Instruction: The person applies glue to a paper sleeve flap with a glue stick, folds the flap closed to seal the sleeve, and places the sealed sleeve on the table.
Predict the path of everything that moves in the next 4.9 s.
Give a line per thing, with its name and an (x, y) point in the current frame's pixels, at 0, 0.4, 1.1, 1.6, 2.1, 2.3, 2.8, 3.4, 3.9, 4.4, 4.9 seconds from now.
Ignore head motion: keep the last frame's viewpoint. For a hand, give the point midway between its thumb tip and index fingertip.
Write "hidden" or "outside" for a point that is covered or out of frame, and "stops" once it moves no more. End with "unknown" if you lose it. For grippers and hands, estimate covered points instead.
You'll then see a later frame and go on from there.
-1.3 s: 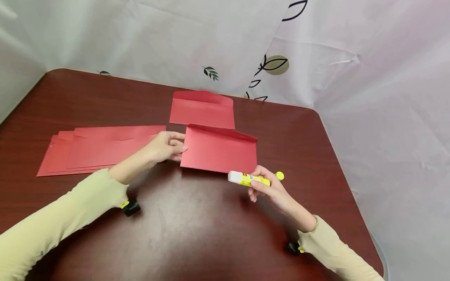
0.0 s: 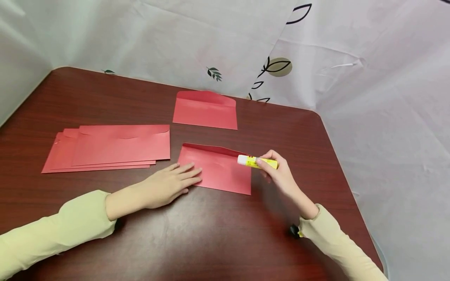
yellow glue stick: (258, 162) (257, 156) (255, 157) (245, 157) (231, 155) (222, 154) (206, 151) (192, 148) (186, 148) (187, 150) (194, 153)
left hand: (191, 186) (193, 197) (193, 199) stops
right hand: (257, 163) (252, 154) (249, 157) (239, 158) (224, 157) (214, 155) (199, 152) (183, 149) (178, 150) (177, 152) (186, 156)

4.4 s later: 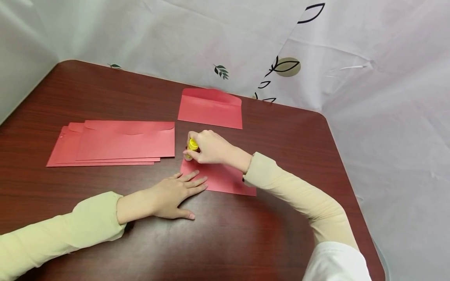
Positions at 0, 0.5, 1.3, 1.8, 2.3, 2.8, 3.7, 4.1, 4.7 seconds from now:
yellow glue stick: (192, 149) (199, 152) (225, 157) (242, 160) (261, 162) (268, 162) (249, 134) (240, 137) (232, 148)
right hand: (183, 151) (191, 155) (218, 159) (236, 162) (255, 164) (263, 163) (246, 134) (236, 137) (228, 147)

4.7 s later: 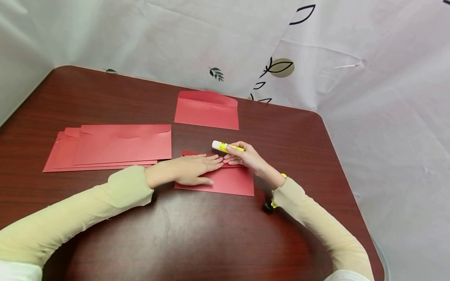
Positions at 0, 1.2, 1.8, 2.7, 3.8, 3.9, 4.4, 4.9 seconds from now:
yellow glue stick: (229, 148) (225, 151) (224, 149) (226, 152) (242, 155) (244, 155) (249, 153) (260, 148)
right hand: (224, 148) (220, 153) (218, 152) (220, 155) (237, 157) (238, 157) (244, 154) (257, 150)

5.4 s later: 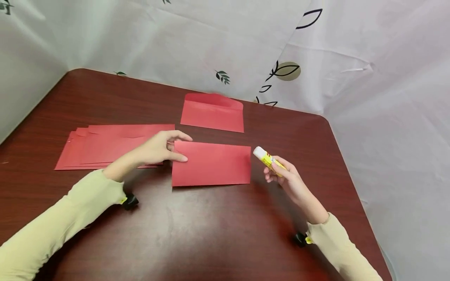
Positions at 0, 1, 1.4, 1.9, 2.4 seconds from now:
yellow glue stick: (270, 161) (272, 173) (270, 177) (270, 179) hidden
red paper sleeve: (212, 164) (155, 156) (129, 153) (134, 153) (134, 153)
right hand: (266, 164) (268, 178) (266, 181) (266, 185) unknown

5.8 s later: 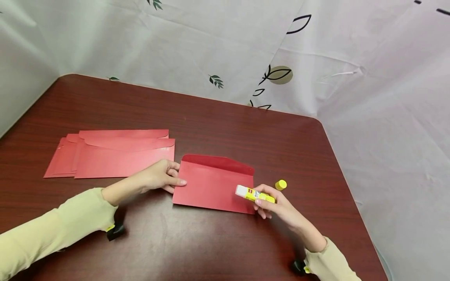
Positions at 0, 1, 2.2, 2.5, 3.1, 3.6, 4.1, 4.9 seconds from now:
yellow glue stick: (256, 196) (263, 180) (255, 173) (252, 172) (243, 172) (234, 170) (222, 168) (195, 163)
left hand: (184, 181) (192, 210) (194, 218) (193, 219) (194, 220) (196, 218) (197, 217) unknown
right hand: (252, 202) (259, 178) (254, 169) (251, 168) (243, 167) (232, 165) (218, 163) (189, 157)

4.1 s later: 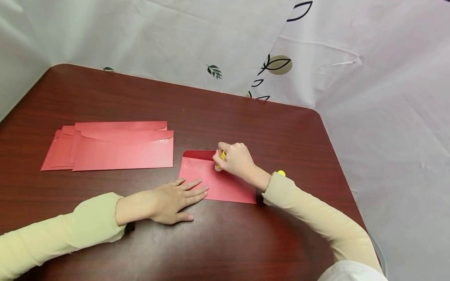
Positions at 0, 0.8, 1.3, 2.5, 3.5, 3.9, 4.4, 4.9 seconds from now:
yellow glue stick: (221, 160) (194, 156) (185, 155) (219, 162) (251, 166) (259, 165) (262, 157) (245, 138)
right hand: (217, 155) (188, 150) (179, 150) (216, 158) (250, 162) (259, 161) (259, 153) (243, 140)

